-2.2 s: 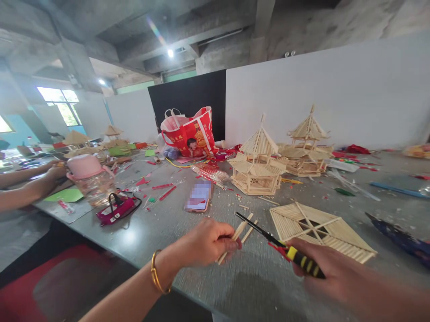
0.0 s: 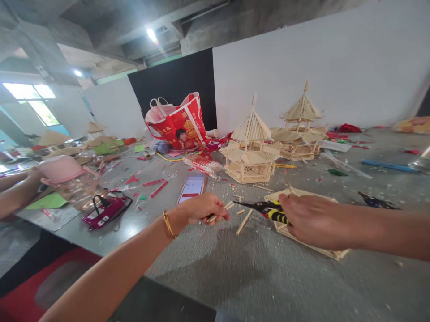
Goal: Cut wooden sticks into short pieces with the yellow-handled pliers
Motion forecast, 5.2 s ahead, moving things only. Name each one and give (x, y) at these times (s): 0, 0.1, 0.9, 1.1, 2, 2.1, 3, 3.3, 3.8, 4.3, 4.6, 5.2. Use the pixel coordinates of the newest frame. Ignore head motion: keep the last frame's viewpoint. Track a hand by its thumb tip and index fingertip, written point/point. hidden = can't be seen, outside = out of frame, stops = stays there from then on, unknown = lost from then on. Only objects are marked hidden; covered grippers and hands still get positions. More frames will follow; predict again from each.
yellow-and-black-handled pliers: (277, 213) (278, 217) (322, 242) (333, 257) (309, 243) (309, 245) (309, 251) (309, 253) (305, 255) (318, 237) (310, 251) (307, 254)
bunch of short wooden sticks: (220, 212) (221, 218) (229, 220) (230, 219) (247, 238) (248, 238) (245, 228) (251, 236) (251, 237) (249, 229) (254, 237) (253, 240)
left hand: (230, 217)/(226, 224) (232, 219)/(225, 226) (236, 225)/(234, 226) (236, 222)/(235, 221) (259, 241)/(259, 247) (260, 243)/(260, 248) (252, 234)/(253, 240) (263, 243)/(259, 245) (257, 245)/(259, 246) (255, 236)/(258, 239) (259, 238)/(261, 247) (254, 242)/(258, 254)
right hand: (285, 223)/(278, 220) (291, 229)/(291, 232) (332, 261)/(316, 227) (342, 282)/(324, 242) (330, 260)/(306, 227) (330, 262)/(308, 228) unknown

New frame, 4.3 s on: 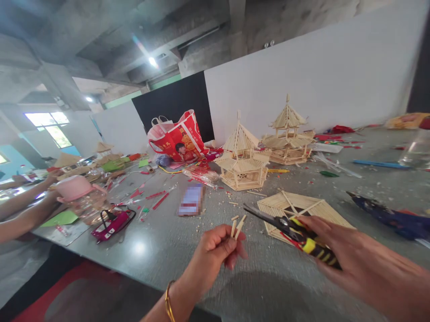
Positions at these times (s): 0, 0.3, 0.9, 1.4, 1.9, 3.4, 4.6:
yellow-and-black-handled pliers: (299, 236) (293, 250) (291, 253) (289, 255) (296, 242) (291, 257) (289, 259)
bunch of short wooden sticks: (236, 232) (241, 239) (242, 241) (242, 243) (242, 249) (244, 255) (245, 255)
left hand: (240, 237)/(245, 240) (244, 238)/(249, 248) (241, 243)/(247, 255) (241, 245)/(246, 257) (244, 246)/(247, 261) (244, 252)/(248, 268) (244, 252)/(253, 267)
right hand: (313, 249)/(297, 221) (317, 268)/(293, 234) (318, 271)/(291, 236) (311, 278)/(289, 241) (315, 258)/(293, 229) (314, 275)/(287, 237) (310, 274)/(287, 240)

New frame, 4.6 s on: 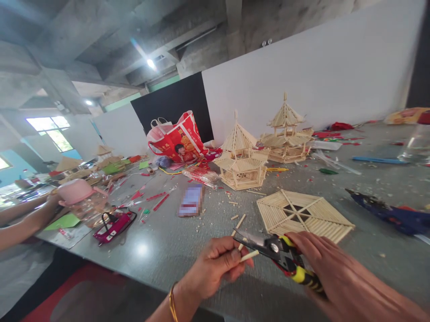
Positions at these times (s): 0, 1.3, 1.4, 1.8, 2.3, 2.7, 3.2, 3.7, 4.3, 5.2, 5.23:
yellow-and-black-handled pliers: (288, 259) (286, 264) (285, 262) (283, 257) (282, 256) (279, 260) (277, 247) (277, 247) (290, 227) (279, 238) (279, 237)
bunch of short wooden sticks: (243, 255) (240, 254) (240, 253) (239, 256) (239, 255) (237, 252) (234, 251) (232, 254) (228, 229) stops
left hand: (242, 252)/(251, 267) (239, 250)/(249, 261) (238, 250)/(248, 260) (239, 252)/(248, 264) (239, 253)/(245, 260) (236, 248)/(244, 258) (233, 248)/(244, 258) (233, 253)/(241, 260) (230, 230)/(233, 234) stops
right hand: (309, 272)/(285, 240) (306, 281)/(285, 247) (305, 282)/(284, 247) (302, 278)/(281, 243) (298, 277)/(280, 244) (297, 274)/(275, 246) (296, 259)/(274, 232) (298, 257)/(275, 235) (304, 239)/(291, 216) (300, 253)/(280, 225) (300, 254)/(280, 225)

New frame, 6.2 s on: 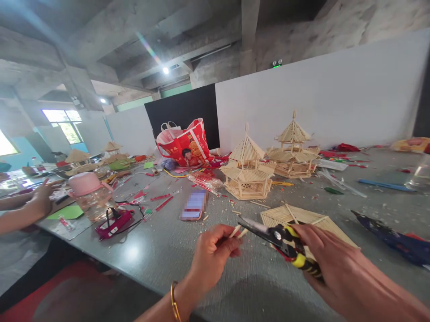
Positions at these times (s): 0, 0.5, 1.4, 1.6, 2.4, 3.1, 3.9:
yellow-and-black-handled pliers: (288, 245) (281, 247) (278, 262) (280, 270) (319, 295) (326, 300) outside
bunch of short wooden sticks: (236, 234) (236, 236) (232, 224) (231, 228) (229, 251) (238, 272) (256, 286)
left hand: (241, 238)/(241, 242) (245, 240)/(245, 243) (227, 242)/(234, 225) (225, 249)/(233, 230) (236, 252)/(235, 249) (250, 280)/(250, 294) (254, 283)/(266, 316)
right hand: (306, 259)/(288, 230) (305, 262)/(286, 235) (295, 281)/(280, 259) (295, 290)/(282, 265) (341, 319)/(330, 290) outside/(331, 291) outside/(335, 314)

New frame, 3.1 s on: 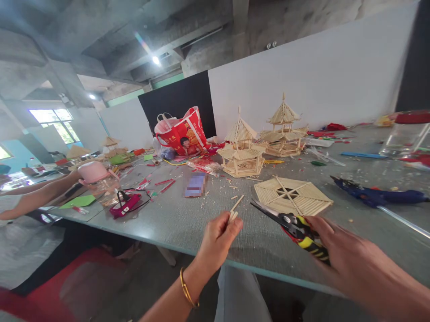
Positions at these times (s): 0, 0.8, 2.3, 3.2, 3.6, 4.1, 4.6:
yellow-and-black-handled pliers: (298, 232) (296, 250) (295, 254) (294, 251) stops
bunch of short wooden sticks: (232, 218) (245, 224) (241, 222) (241, 222) (239, 218) stops
left hand: (240, 220)/(241, 232) (243, 220)/(253, 243) (247, 223)/(246, 238) (246, 225)/(245, 241) (244, 222)/(244, 235) stops
right hand: (310, 245)/(301, 225) (321, 264)/(301, 235) (325, 274)/(299, 243) (326, 270)/(300, 242) (324, 271)/(298, 239) (319, 272)/(296, 238) (318, 273)/(294, 245)

